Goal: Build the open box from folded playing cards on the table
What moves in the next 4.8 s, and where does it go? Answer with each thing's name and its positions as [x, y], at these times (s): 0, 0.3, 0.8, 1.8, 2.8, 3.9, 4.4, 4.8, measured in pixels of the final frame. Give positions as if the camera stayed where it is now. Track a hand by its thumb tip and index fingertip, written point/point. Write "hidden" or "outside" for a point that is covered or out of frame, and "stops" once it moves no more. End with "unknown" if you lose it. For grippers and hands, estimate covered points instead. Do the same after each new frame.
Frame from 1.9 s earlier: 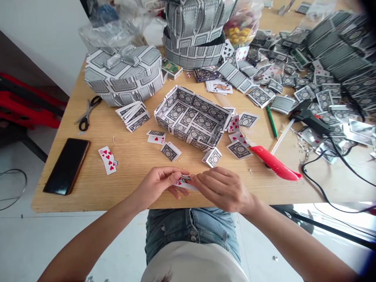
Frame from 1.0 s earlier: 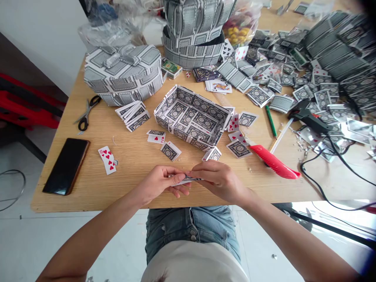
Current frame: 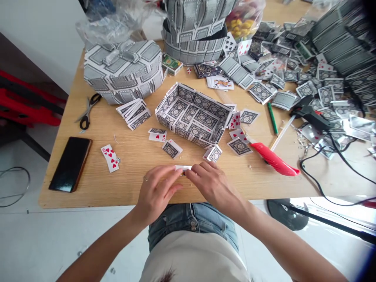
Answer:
folded playing card strip: [184, 168] [183, 174] [183, 177] [182, 174] [180, 172] [186, 172] [184, 173] [182, 173]
left hand: [177, 185]/[179, 169] [174, 184]/[181, 180] [177, 181]/[179, 182] [170, 178]/[175, 178] [171, 169]/[167, 176] [177, 190]/[181, 173] [175, 181]/[180, 173] [178, 174]/[180, 177]
right hand: [190, 177]/[188, 180] [191, 181]/[185, 179] [190, 178]/[189, 180] [189, 171]/[189, 175] [189, 167]/[189, 172] [195, 165]/[197, 170] [195, 180]/[186, 175] [190, 177]/[186, 174]

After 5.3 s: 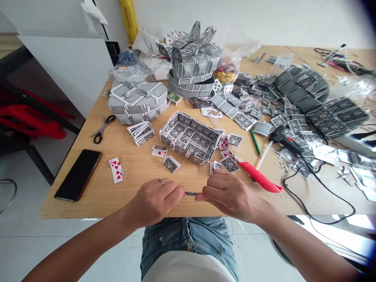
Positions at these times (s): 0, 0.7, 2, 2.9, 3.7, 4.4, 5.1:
folded playing card strip: [192, 194] [197, 172] [197, 155] [195, 151] [190, 150] [190, 150] [185, 150]
left hand: [182, 190]/[180, 191] [188, 168]/[193, 168] [189, 153]/[192, 151] [185, 143]/[187, 143] [184, 145]/[185, 146] [180, 146]/[187, 147] [181, 150]/[186, 150]
right hand: [199, 196]/[211, 202] [206, 177]/[200, 170] [209, 158]/[204, 158] [209, 158]/[205, 157] [199, 152]/[195, 151] [198, 152]/[196, 153] [191, 152]/[187, 151]

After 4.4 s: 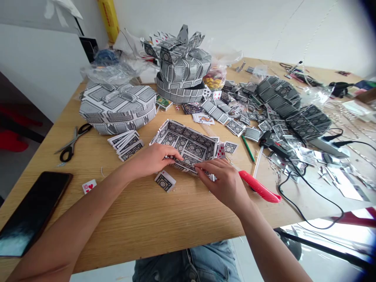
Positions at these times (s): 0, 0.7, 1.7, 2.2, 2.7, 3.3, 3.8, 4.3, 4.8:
right hand: [198, 168]/[194, 168] [189, 168]/[184, 166] [193, 169]/[187, 166] [194, 168]/[188, 166] [194, 169]/[188, 164] [190, 166]/[189, 168] [187, 166]/[187, 168] [190, 169]/[187, 167] [192, 170]/[185, 167]

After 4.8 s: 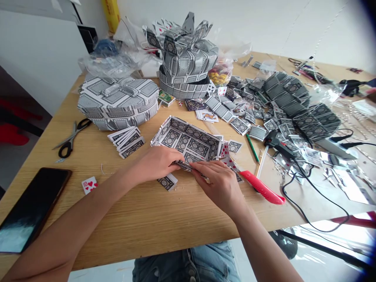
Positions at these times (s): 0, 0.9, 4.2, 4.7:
folded playing card strip: [184, 165] [195, 168] hidden hidden
black hot glue gun: [274, 140] [274, 140] [261, 136] [316, 134]
left hand: [180, 166]/[184, 163] [189, 166]/[191, 167] unknown
right hand: [196, 169]/[188, 166] [196, 170]/[192, 166] [268, 146]/[267, 137] [319, 136]/[305, 133]

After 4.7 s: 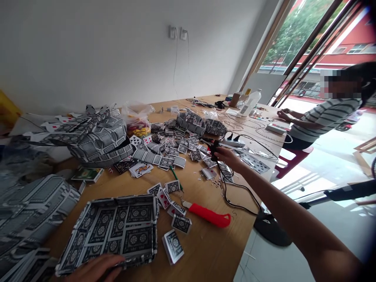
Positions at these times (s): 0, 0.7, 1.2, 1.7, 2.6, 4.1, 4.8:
folded playing card strip: hidden [129, 263] [125, 262] [125, 264] [124, 264] [119, 261] [121, 254]
black hot glue gun: [215, 147] [207, 170] [204, 171] [204, 173] [203, 176] [202, 172] [199, 173]
right hand: [212, 153]/[208, 151] [211, 178]/[207, 173] [209, 183]/[209, 177] [205, 183]/[209, 179] [206, 185]/[206, 182] [203, 184]/[204, 176] [202, 185]/[204, 181]

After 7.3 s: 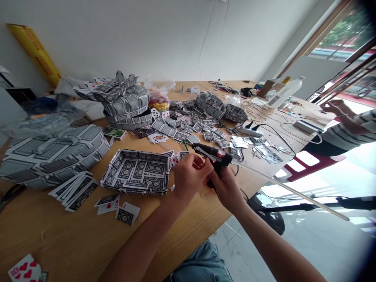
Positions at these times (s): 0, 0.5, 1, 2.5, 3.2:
black hot glue gun: [217, 157] [217, 159] [210, 164] [232, 154] [220, 154]
left hand: [207, 159]/[202, 165] [207, 164]/[205, 170] [201, 166]/[200, 169] [200, 154]/[205, 151] [140, 197]/[142, 187]
right hand: [207, 167]/[208, 168] [206, 170]/[206, 167] [201, 172]/[202, 171] [225, 162]/[221, 159] [218, 161]/[221, 159]

